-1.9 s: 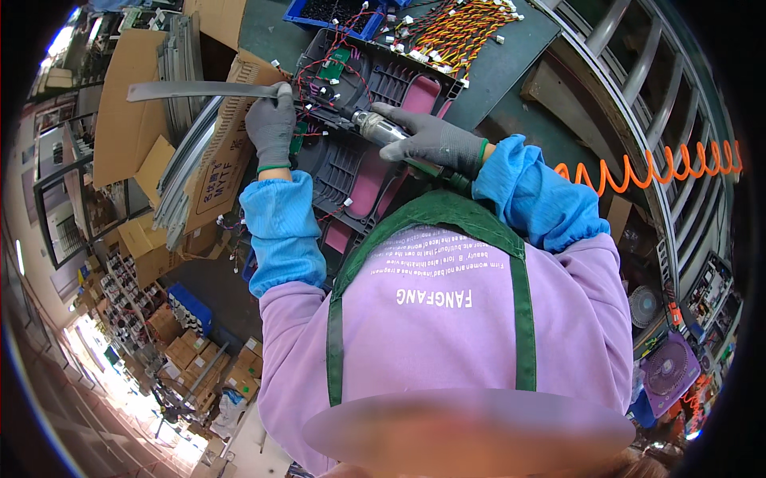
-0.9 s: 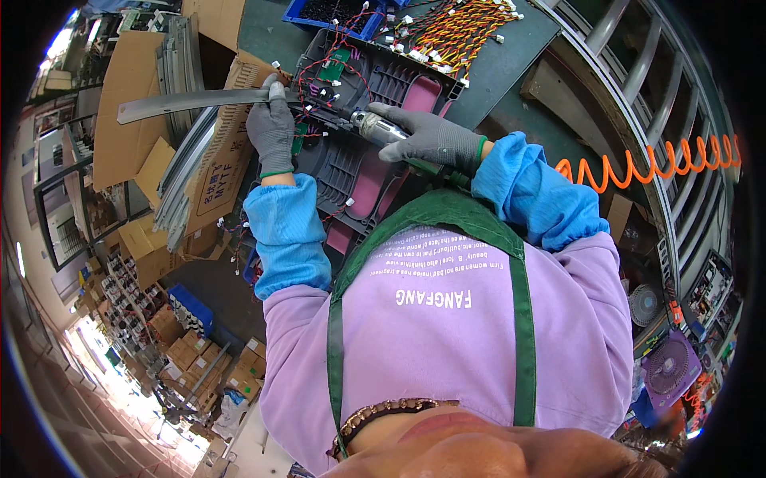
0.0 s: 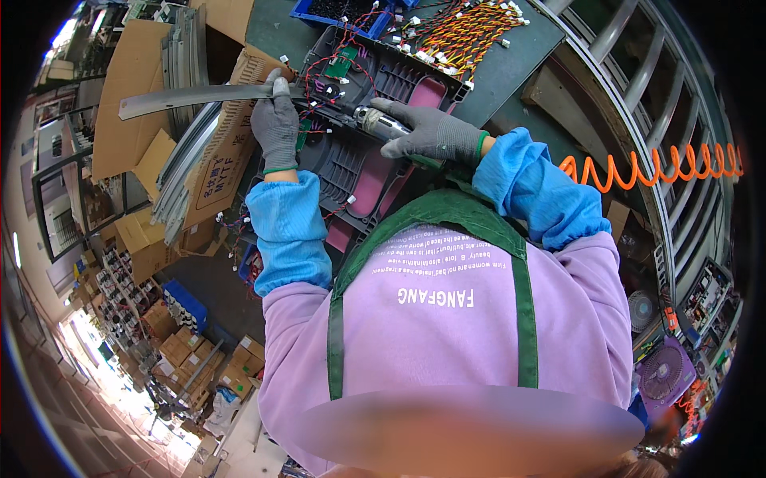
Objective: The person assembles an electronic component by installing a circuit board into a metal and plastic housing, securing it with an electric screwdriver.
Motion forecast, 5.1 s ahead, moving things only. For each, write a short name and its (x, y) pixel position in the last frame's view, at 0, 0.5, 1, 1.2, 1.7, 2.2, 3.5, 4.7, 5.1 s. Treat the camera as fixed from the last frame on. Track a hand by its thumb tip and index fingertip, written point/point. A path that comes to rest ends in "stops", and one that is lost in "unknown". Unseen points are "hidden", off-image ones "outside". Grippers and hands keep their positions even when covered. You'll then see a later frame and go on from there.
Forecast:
silver pneumatic screwdriver: (388, 128) (384, 128) (383, 125) (383, 125) (382, 127) (383, 129) (384, 135) (514, 115) (502, 120)
left hand: (282, 79)/(279, 75) (277, 81)/(284, 94) (277, 82)/(287, 97) (279, 81)/(286, 97) (282, 84)/(285, 97) (287, 85)/(291, 91) (291, 89)/(292, 90) (352, 9)/(345, 5) outside
right hand: (384, 157)/(378, 105) (380, 158)/(374, 106) (378, 151)/(373, 105) (379, 153)/(371, 104) (383, 154)/(367, 105) (387, 155)/(367, 105) (387, 162)/(371, 109) (534, 137)/(502, 122) (518, 158)/(494, 98)

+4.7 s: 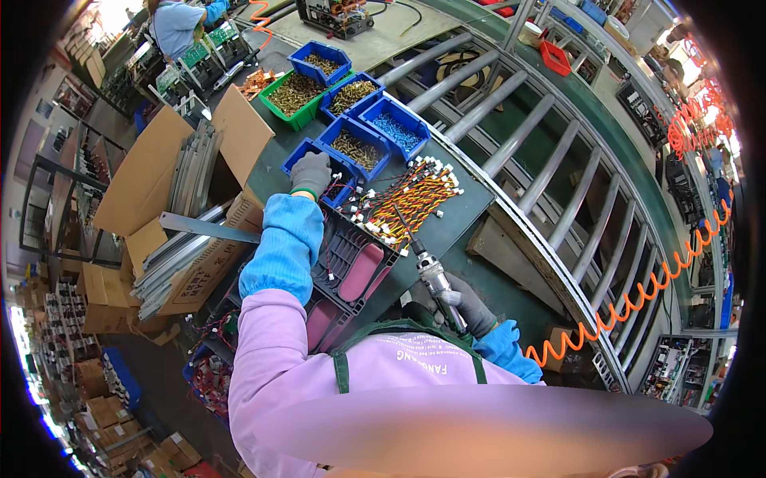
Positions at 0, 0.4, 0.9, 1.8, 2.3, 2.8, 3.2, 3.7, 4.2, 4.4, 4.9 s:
silver pneumatic screwdriver: (434, 278) (423, 283) (384, 301) (364, 308) (357, 302) (370, 271) (379, 266) (395, 279) (419, 284) (429, 288) (428, 292)
long gray metal strip: hidden hidden hidden hidden hidden hidden (190, 166) (117, 190) (165, 216) (270, 209) (287, 199)
left hand: (329, 170)/(324, 164) (332, 166)/(331, 166) (303, 221)/(310, 217) (277, 245)/(293, 244) (270, 246)/(285, 241) (193, 170)/(195, 156) (190, 163)/(188, 147) (120, 188)/(119, 185) (125, 197)/(124, 156) (249, 185)/(256, 170) (307, 209)/(309, 203)
right hand: (446, 296)/(426, 283) (429, 313)/(422, 264) (388, 341)/(388, 269) (373, 346)/(363, 281) (366, 340)/(355, 274) (374, 306)/(372, 246) (378, 298)/(384, 243) (398, 313)/(400, 252) (421, 322)/(423, 262) (431, 326)/(434, 266) (429, 327)/(433, 267)

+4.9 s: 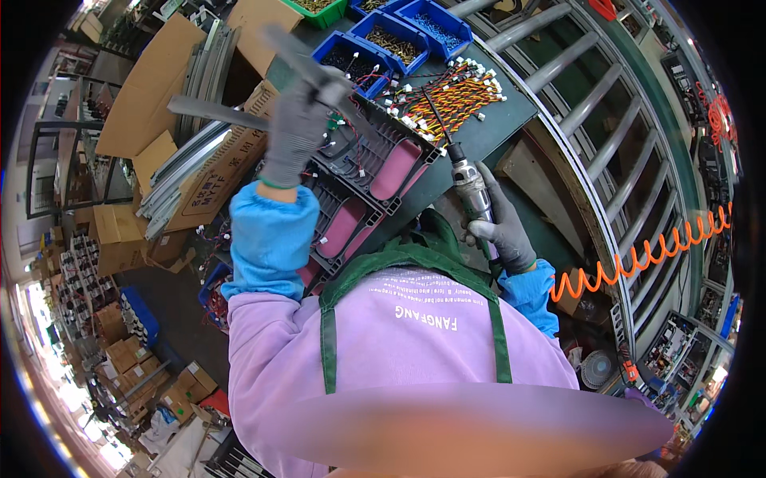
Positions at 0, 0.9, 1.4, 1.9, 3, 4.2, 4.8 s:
silver pneumatic screwdriver: (472, 191) (444, 182) (428, 174) (408, 154) (396, 136) (389, 134) (390, 133)
long gray metal strip: (318, 76) (275, 33) (282, 33) (278, 57) (269, 50) (268, 60) (264, 66)
left hand: (341, 87)/(343, 82) (301, 45)/(299, 35) (316, 54)/(315, 44) (322, 83)/(325, 78) (315, 83)/(317, 73) (312, 83)/(313, 80) (316, 88)/(316, 80)
right hand: (473, 230)/(477, 167) (447, 218)/(445, 156) (431, 206)/(427, 153) (404, 174)/(407, 137) (386, 158)/(393, 118) (387, 161)/(383, 113) (391, 165)/(385, 115)

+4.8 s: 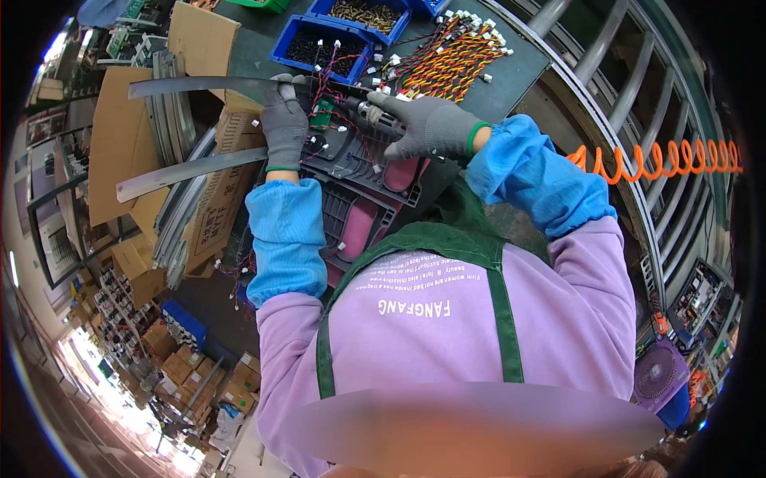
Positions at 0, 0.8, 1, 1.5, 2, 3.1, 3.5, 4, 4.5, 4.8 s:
silver pneumatic screwdriver: (384, 121) (385, 120) (385, 120) (385, 121) (383, 122) (382, 123) (377, 126) (465, 149) (491, 160) (501, 164)
long gray metal strip: (223, 82) (222, 83) (223, 81) (222, 83) (221, 83) (223, 79) (222, 80) (215, 98) stops
left hand: (289, 86)/(286, 77) (291, 92)/(287, 83) (294, 90)/(291, 80) (293, 88)/(288, 78) (293, 89)/(290, 79) (293, 89)/(290, 81) (296, 89)/(290, 80) (350, 54)/(347, 50) (333, 43)/(328, 45) (328, 42)/(324, 38)
right hand: (394, 159)/(374, 99) (397, 156)/(376, 99) (397, 158)/(375, 101) (398, 159)/(375, 101) (395, 161)/(375, 102) (393, 161)/(371, 106) (391, 168)/(370, 103) (470, 187)/(459, 120) (513, 170)/(476, 142) (535, 175)/(488, 152)

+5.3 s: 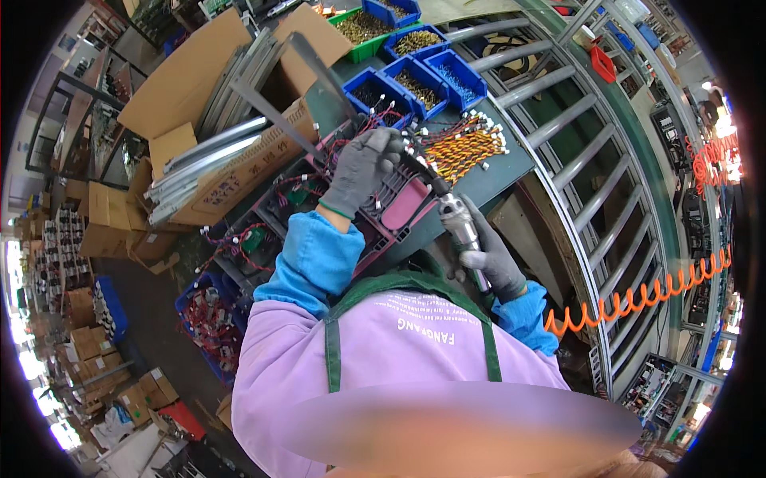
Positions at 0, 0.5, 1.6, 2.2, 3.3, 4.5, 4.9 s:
silver pneumatic screwdriver: (460, 223) (406, 243) (402, 236) (404, 240) (436, 253) (422, 275) (413, 278)
long gray metal strip: hidden hidden hidden hidden (207, 140) (188, 124) (211, 117)
left hand: (390, 133)/(398, 140) (325, 156)/(338, 163) (179, 150)/(178, 145) (184, 147)/(183, 144) (187, 142)/(187, 130) (154, 103)/(154, 87) (203, 107)/(208, 102)
right hand: (465, 261)/(461, 200) (410, 286)/(409, 215) (406, 273)/(407, 207) (408, 275)/(408, 213) (443, 287)/(436, 223) (429, 312)/(427, 248) (416, 316)/(422, 249)

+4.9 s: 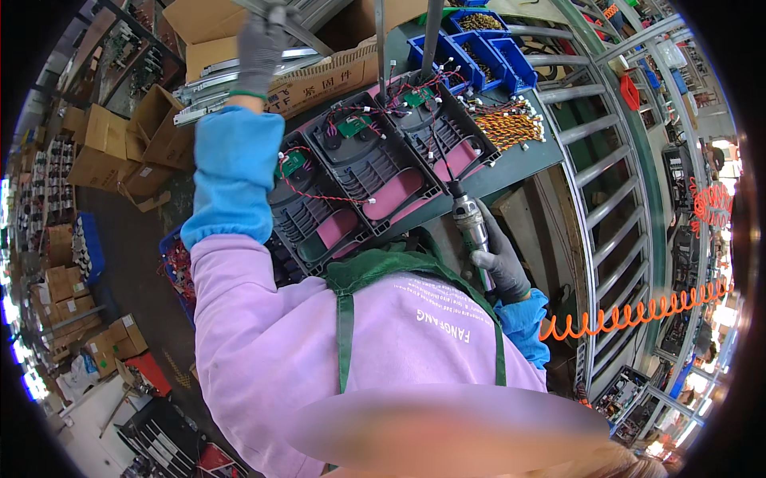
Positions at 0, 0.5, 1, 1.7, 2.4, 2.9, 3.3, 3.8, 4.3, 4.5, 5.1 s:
silver pneumatic screwdriver: (470, 226) (447, 213) (445, 217) (436, 213) (383, 190) (372, 192) (369, 190) (365, 187) (366, 186) (364, 188) (358, 194)
long gray metal strip: (285, 24) (221, 68) (254, 81) (274, 86) (267, 79) (252, 81) (256, 82) (259, 82) (254, 93) stops
left hand: (282, 11)/(286, 9) (209, 55)/(219, 38) (256, 71)/(257, 59) (283, 77)/(276, 71) (313, 116)/(304, 118) (305, 110)/(303, 114) (308, 111)/(303, 116) (309, 112)/(303, 119) stops
right hand: (477, 260)/(475, 202) (455, 247)/(451, 191) (451, 249)/(451, 196) (441, 243)/(440, 191) (378, 214)/(387, 163) (365, 215)/(372, 169) (362, 213)/(369, 166) (358, 214)/(364, 165) (358, 209)/(361, 164) (357, 211)/(361, 165) (353, 218)/(359, 167)

